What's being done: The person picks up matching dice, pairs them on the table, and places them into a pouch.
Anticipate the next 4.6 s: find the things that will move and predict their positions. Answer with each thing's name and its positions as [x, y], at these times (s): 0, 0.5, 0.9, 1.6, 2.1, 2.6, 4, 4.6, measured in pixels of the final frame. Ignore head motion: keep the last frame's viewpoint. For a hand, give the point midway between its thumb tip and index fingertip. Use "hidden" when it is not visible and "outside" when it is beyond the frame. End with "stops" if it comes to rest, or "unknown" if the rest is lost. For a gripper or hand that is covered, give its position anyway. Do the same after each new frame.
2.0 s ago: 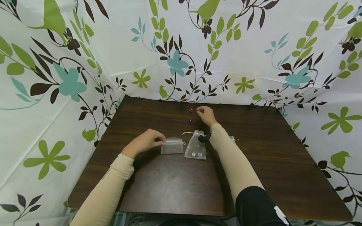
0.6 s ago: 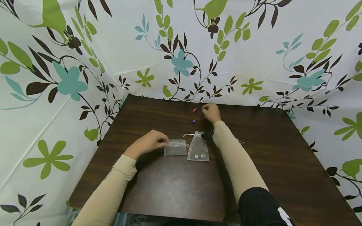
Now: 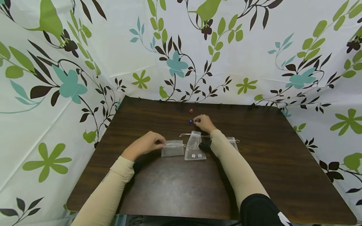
blue die: [191, 122] [191, 122] [191, 122] [190, 122] [185, 115] [175, 125] [170, 155] [170, 156]
right hand: [192, 122] [191, 123] [190, 123] [188, 122] [183, 116] [172, 128] [191, 123] [191, 124]

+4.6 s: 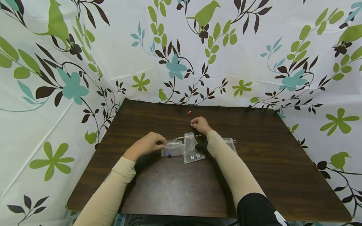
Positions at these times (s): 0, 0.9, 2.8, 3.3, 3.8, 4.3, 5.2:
blue die: [192, 124] [180, 118] [175, 155] [172, 159] [172, 159] [172, 158] [174, 156]
right hand: [189, 125] [178, 119] [175, 137] [174, 135] [177, 134] [182, 135] [196, 133]

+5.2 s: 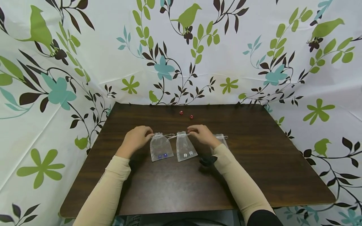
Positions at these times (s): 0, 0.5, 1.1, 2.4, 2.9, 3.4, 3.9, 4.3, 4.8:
sheer white drawstring pouch: [221, 143] [220, 148] [220, 148] [214, 137] [209, 143] [209, 144] [209, 146] stops
left hand: [151, 136] [184, 148] [206, 152] [203, 141] [198, 150] [203, 140] [203, 145] [201, 147] [201, 149]
right hand: [187, 131] [219, 140] [227, 150] [218, 143] [215, 151] [215, 151] [212, 144] [213, 147] [214, 130]

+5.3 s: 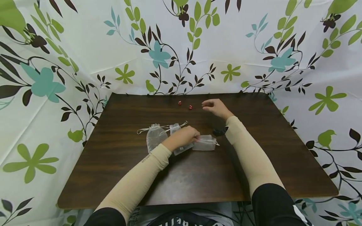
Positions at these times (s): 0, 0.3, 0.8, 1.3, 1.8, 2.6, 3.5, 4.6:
red die: [190, 107] [190, 107] [188, 107] [188, 109] [182, 115] stops
right hand: [201, 107] [193, 107] [187, 107] [186, 109] [179, 114] [178, 112] [177, 103] [183, 107]

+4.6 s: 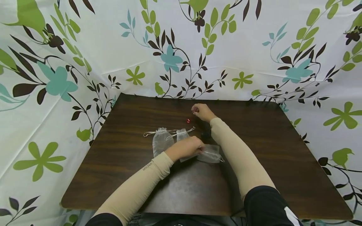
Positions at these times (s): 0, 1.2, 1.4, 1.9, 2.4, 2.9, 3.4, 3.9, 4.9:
red die: [194, 112] [193, 119] [191, 119] [195, 116] [200, 113] [201, 120] [198, 120] [197, 119] [207, 114]
red die: [188, 121] [188, 121] [188, 121] [188, 120] [197, 122] stops
right hand: [192, 112] [190, 121] [187, 120] [185, 120] [196, 114] [198, 121] [194, 121] [192, 121] [205, 114]

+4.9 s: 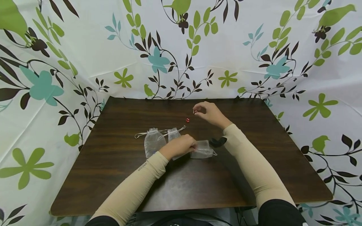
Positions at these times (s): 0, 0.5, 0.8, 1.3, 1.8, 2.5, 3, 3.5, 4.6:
red die: [195, 112] [205, 138] [204, 154] [203, 154] [203, 154] [201, 151] [200, 151] [200, 151] [203, 147]
red die: [187, 120] [187, 120] [187, 120] [187, 120] [187, 120] [187, 119] [189, 120] [195, 127] [200, 147]
sheer white drawstring pouch: [202, 149] [202, 149] [201, 149] [201, 148] [200, 148] [199, 148] [198, 147] [198, 147] [200, 141]
left hand: [194, 154] [195, 152] [194, 151] [194, 152] [193, 152] [192, 152] [191, 152] [190, 150] [193, 139]
right hand: [193, 112] [203, 139] [204, 142] [202, 130] [194, 120] [185, 120] [187, 120] [193, 128] unknown

